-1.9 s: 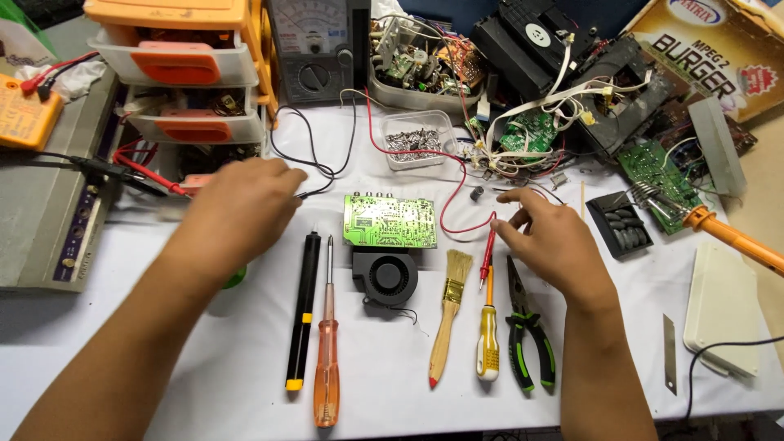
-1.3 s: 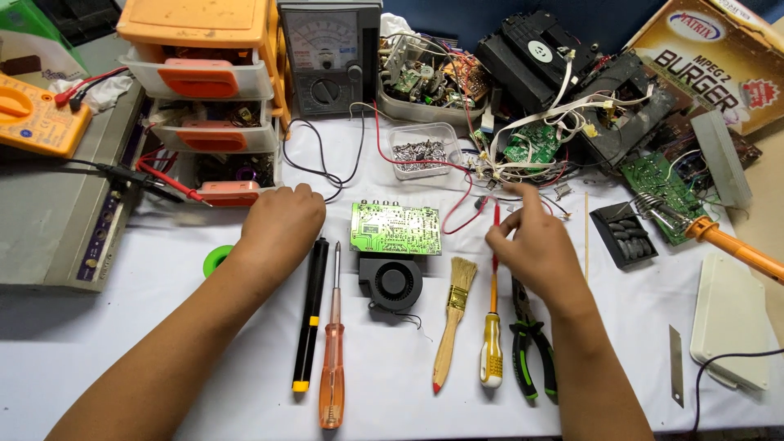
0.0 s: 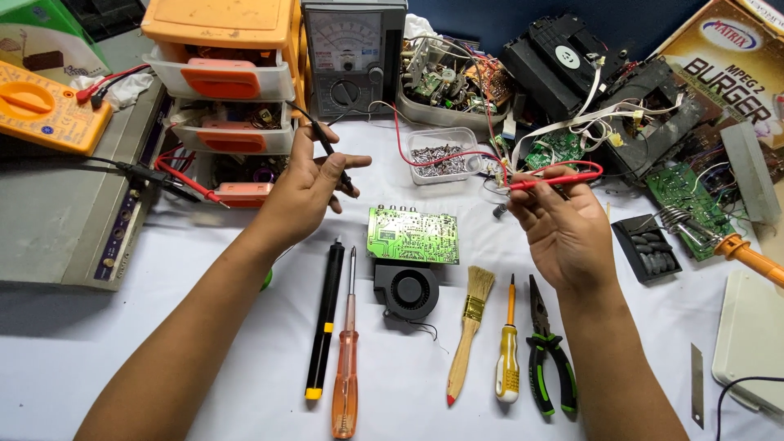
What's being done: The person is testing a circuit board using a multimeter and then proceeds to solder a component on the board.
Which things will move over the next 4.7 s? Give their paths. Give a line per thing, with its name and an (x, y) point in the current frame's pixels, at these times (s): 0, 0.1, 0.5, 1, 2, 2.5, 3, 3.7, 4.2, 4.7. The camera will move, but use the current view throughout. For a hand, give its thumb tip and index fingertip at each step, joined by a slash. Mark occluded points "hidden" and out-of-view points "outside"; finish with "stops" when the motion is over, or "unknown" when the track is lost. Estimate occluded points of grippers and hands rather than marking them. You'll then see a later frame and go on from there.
black multimeter probe: (328, 148) (329, 151) (341, 172) (347, 179) stops
red multimeter probe: (551, 181) (538, 178) (499, 193) (490, 201) (488, 203) (489, 203) (495, 200) (493, 203) stops
left hand: (337, 155)/(335, 144) (345, 162)/(335, 142) (363, 189)/(354, 175) (365, 195)/(359, 184) stops
right hand: (543, 183)/(547, 171) (528, 179)/(533, 168) (487, 196)/(493, 187) (476, 206)/(483, 198) stops

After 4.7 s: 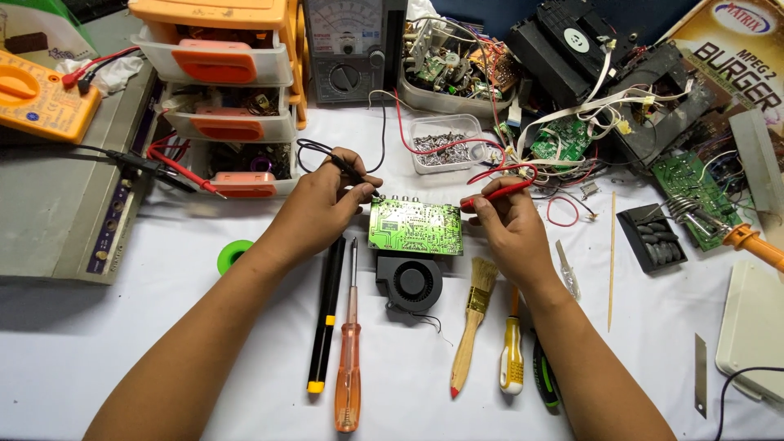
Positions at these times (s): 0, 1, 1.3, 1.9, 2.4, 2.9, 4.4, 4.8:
left hand: (367, 186)/(362, 176) (367, 188)/(362, 177) (367, 187)/(362, 176) (367, 187)/(362, 176) (367, 187)/(362, 176) (374, 188)/(365, 178) (380, 197)/(374, 185) (380, 196)/(373, 185)

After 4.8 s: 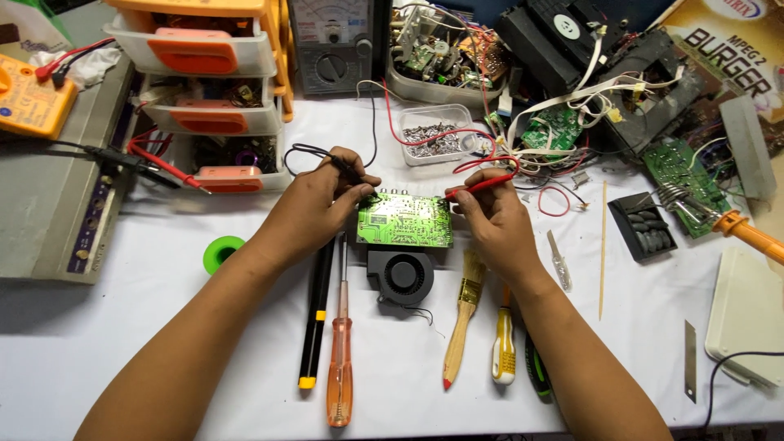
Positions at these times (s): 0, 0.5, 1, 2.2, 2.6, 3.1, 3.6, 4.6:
right hand: (461, 193)/(468, 184) (465, 195)/(471, 186) (462, 196)/(469, 189) (465, 196)/(471, 189) (461, 196)/(469, 188) (458, 196)/(464, 187) (461, 196)/(464, 190) (463, 205)/(462, 201)

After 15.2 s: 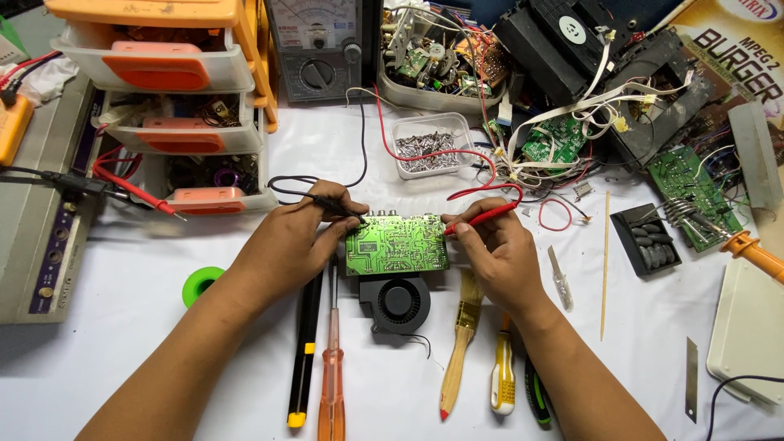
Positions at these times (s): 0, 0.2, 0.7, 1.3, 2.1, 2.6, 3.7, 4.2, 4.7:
red multimeter probe: (481, 218) (479, 219) (474, 220) (473, 219) (474, 219) (468, 233) (466, 231) (466, 230) (474, 230)
right hand: (462, 224)/(464, 218) (457, 227)/(460, 221) (452, 230)/(456, 223) (451, 228)/(455, 220) (453, 228)/(457, 221) (447, 244)/(451, 235) (447, 240)/(449, 234) (447, 240)/(450, 233) (451, 240)/(458, 235)

